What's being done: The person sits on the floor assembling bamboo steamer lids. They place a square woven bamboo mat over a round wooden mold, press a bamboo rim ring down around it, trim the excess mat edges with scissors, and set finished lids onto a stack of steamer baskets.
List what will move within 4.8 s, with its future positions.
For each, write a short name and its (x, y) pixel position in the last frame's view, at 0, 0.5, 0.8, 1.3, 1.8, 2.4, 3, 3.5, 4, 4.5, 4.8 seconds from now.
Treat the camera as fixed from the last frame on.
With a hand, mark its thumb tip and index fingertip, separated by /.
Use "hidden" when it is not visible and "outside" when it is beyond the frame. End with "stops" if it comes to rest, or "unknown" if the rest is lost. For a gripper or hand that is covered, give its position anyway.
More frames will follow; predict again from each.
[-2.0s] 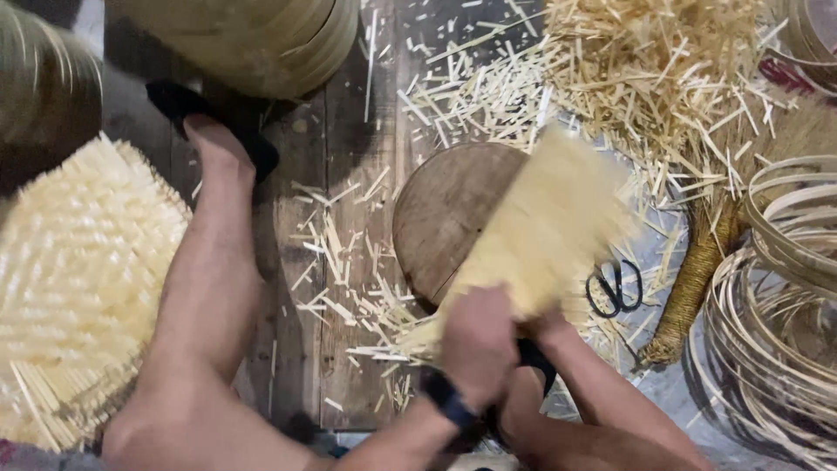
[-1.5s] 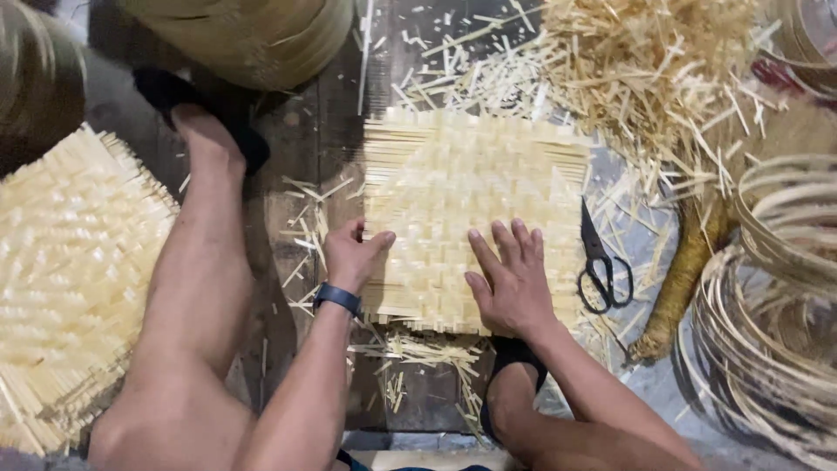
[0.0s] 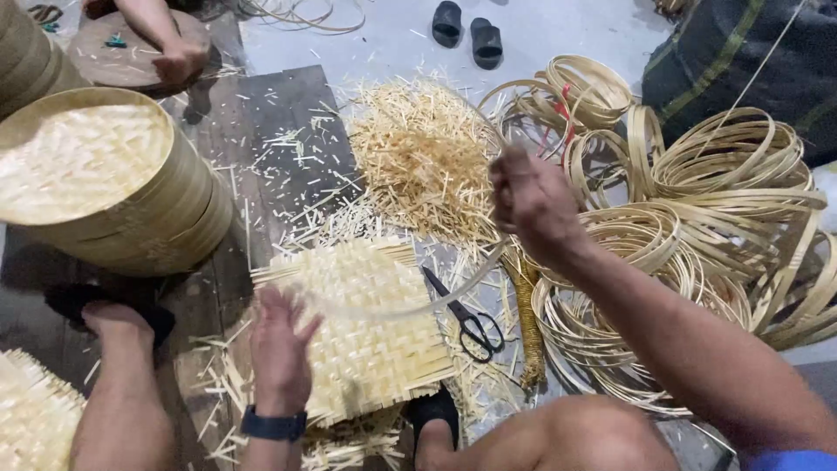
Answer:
woven bamboo mat: (356, 327) (356, 327) (356, 327) (356, 327) (356, 327) (356, 327) (356, 327) (356, 327) (356, 327) (356, 327) (348, 303)
bamboo rim ring: (392, 199) (316, 227) (334, 285) (339, 323) (343, 305) (339, 310) (343, 316) (351, 321) (352, 324) (348, 332) (359, 320)
left hand: (291, 290)/(256, 282) (174, 309)/(217, 317) (197, 315)/(223, 335) (203, 300)/(232, 318) (222, 311)/(255, 333) (226, 338)/(249, 331) (274, 346)/(260, 330) (278, 356)/(272, 353) (283, 361)/(277, 360) (279, 356)/(265, 356) (338, 265)/(335, 257)
right hand: (506, 157)/(488, 193) (417, 163)/(399, 173) (412, 189)/(397, 220) (404, 227)/(417, 258) (413, 229)/(422, 258) (409, 265)/(405, 271) (405, 291)/(409, 284) (408, 294)/(415, 288) (411, 296)/(418, 293) (408, 304)/(414, 294) (337, 414)/(327, 362)

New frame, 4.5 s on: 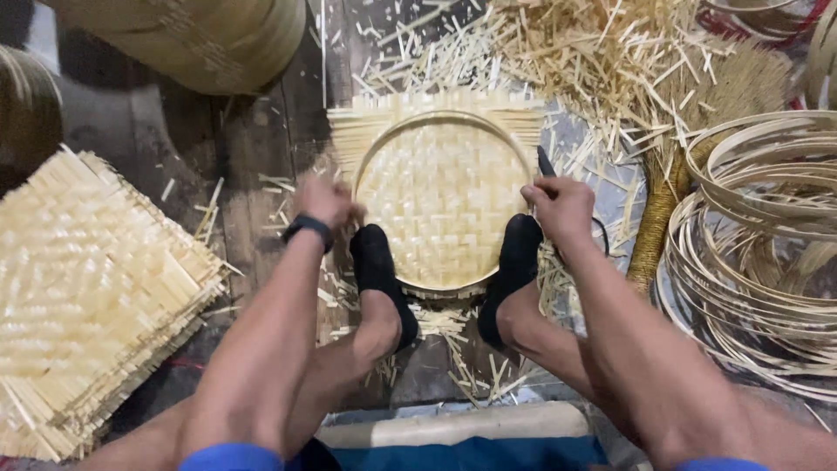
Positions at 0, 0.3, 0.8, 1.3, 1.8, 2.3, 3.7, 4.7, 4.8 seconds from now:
woven bamboo mat: (442, 196) (467, 183) (462, 182) (451, 186) (451, 187) (445, 222) (472, 173) (439, 205) (442, 213)
bamboo rim ring: (443, 201) (464, 194) (460, 193) (450, 194) (448, 195) (442, 229) (465, 194) (436, 208) (439, 218)
black scissors: (570, 207) (570, 207) (570, 207) (570, 207) (570, 207) (570, 207) (570, 207) (546, 225) (557, 234)
left hand: (361, 203)/(345, 197) (458, 112)/(453, 99) (448, 105)/(442, 112) (450, 96)/(435, 124) (444, 100)/(424, 121) (384, 135)/(379, 139) (331, 147)/(354, 155) (486, 200)/(421, 165) (489, 208)/(437, 153)
right hand: (526, 191)/(537, 180) (413, 287)/(415, 233) (463, 107)/(465, 83) (516, 124)/(512, 149) (513, 132)/(507, 150) (514, 144)/(508, 159) (607, 167)/(561, 171) (544, 250)/(549, 252) (542, 258)/(566, 257)

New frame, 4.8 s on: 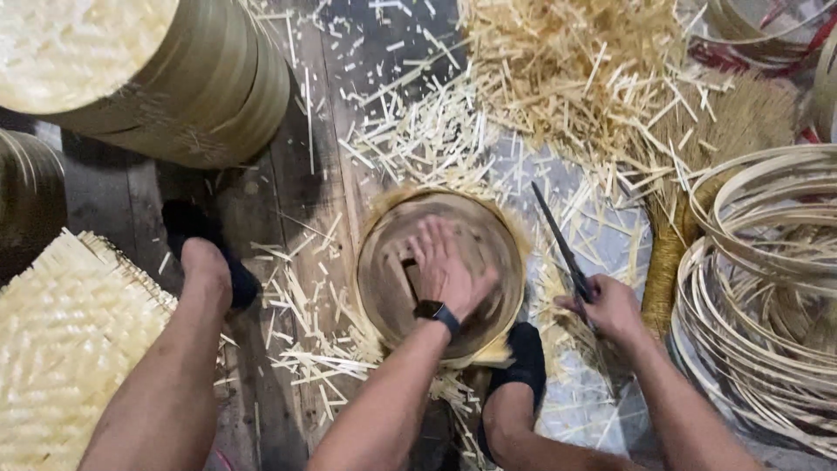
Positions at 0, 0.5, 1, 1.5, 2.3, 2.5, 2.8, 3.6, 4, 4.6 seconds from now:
black scissors: (577, 275) (547, 225) (558, 218) (549, 219) (527, 208) (542, 218) (527, 220) (496, 214) (517, 220) (496, 218)
left hand: (493, 262)/(435, 211) (478, 288)/(469, 230) (467, 308)/(481, 250) (449, 328)/(486, 279) (469, 223)/(385, 233) (475, 251)/(398, 224) (479, 270)/(410, 225) (478, 317)/(460, 235) (484, 254)/(419, 249) (491, 295)/(435, 256)
right hand: (561, 302)/(589, 298) (556, 241)/(572, 245) (567, 238)/(586, 234) (568, 233)/(585, 222) (542, 221)/(552, 213) (552, 233)/(569, 231) (538, 241)/(554, 232) (525, 235)/(542, 222) (525, 254)/(554, 234) (519, 241)/(537, 221)

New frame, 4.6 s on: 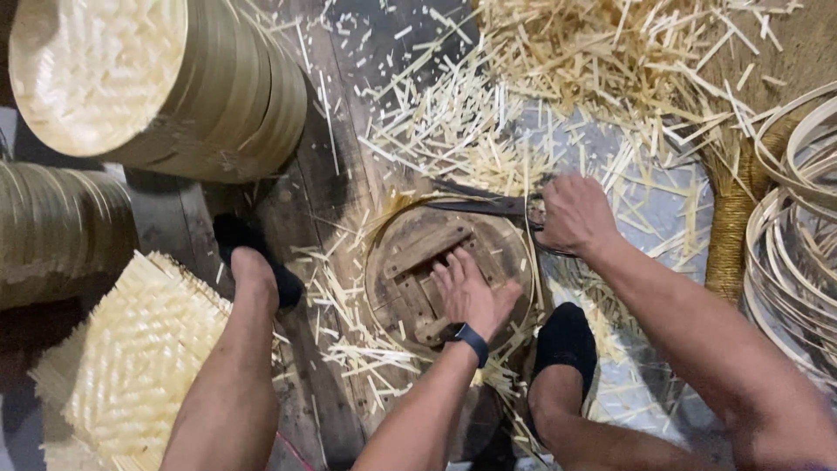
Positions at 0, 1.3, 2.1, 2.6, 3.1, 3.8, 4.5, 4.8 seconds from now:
bamboo rim ring: (450, 279) (454, 277) (450, 290) (456, 291) (448, 294) (459, 286) (450, 284) (462, 256)
round wooden mold: (450, 279) (454, 277) (450, 289) (456, 291) (451, 295) (460, 288) (452, 283) (465, 255)
black scissors: (510, 207) (511, 197) (583, 192) (554, 190) (616, 193) stops
left hand: (517, 285)/(456, 249) (464, 335)/(477, 288) (441, 344)/(468, 319) (440, 342)/(463, 329) (469, 200)/(468, 195) (423, 205)/(414, 216) (372, 311)/(375, 316) (389, 294)/(386, 299)
right hand: (547, 225)/(565, 202) (548, 225)/(568, 195) (598, 222)/(628, 219) (588, 207)/(596, 207) (555, 250)/(560, 249) (570, 258)/(567, 254) (525, 296)/(531, 287) (543, 264)/(547, 258)

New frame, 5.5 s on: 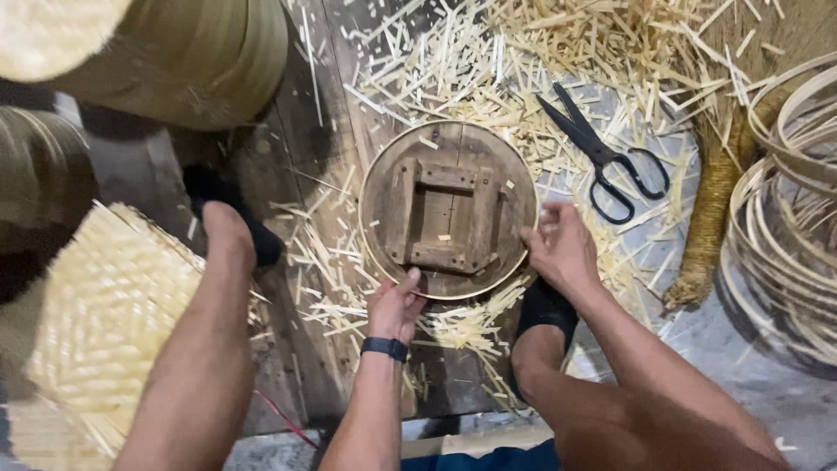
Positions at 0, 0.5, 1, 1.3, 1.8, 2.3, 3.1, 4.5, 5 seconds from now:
woven bamboo mat: hidden (511, 157) (505, 198) (404, 128) (376, 169) (413, 186) outside outside outside
bamboo rim ring: (449, 209) (487, 165) (507, 208) (434, 136) (391, 169) (421, 188) outside outside outside
round wooden mold: (447, 212) (518, 194) (522, 267) (536, 256) (499, 183) (470, 185) (419, 188) stops
woven bamboo mat: (115, 321) (115, 321) (115, 321) (115, 321) (115, 321) (115, 321) (115, 321) (101, 293) (80, 300)
left hand: (415, 274)/(406, 270) (431, 234)/(397, 193) (519, 261)/(504, 216) (369, 138)/(356, 112) (249, 136)/(267, 155) (518, 258)/(493, 215) (49, 15)/outside (171, 338)/(156, 337) (150, 339)/(143, 329)
right hand: (521, 235)/(541, 220) (518, 171)/(489, 167) (562, 206)/(527, 197) (545, 215)/(514, 202) (520, 229)/(506, 233) (508, 279)/(517, 277) (524, 268)/(525, 264) (543, 246)/(548, 248) unknown

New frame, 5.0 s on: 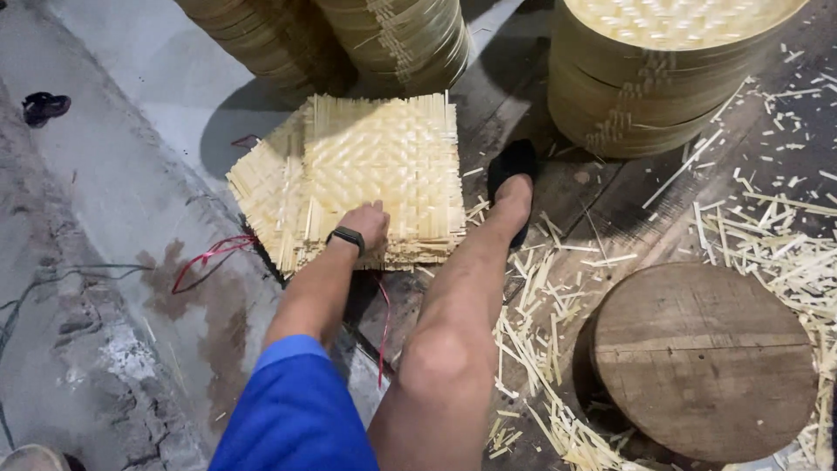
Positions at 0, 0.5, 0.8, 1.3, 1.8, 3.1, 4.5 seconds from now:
woven bamboo mat: (382, 173) (486, 21) (766, 353) (718, 377) (813, 420) (753, 418) (753, 418)
left hand: (381, 231)/(381, 220) (404, 88)/(408, 78) (647, 442)/(658, 417) (604, 310)/(589, 302) (726, 452)/(730, 459) (681, 323)/(650, 275) (701, 269)/(722, 306)

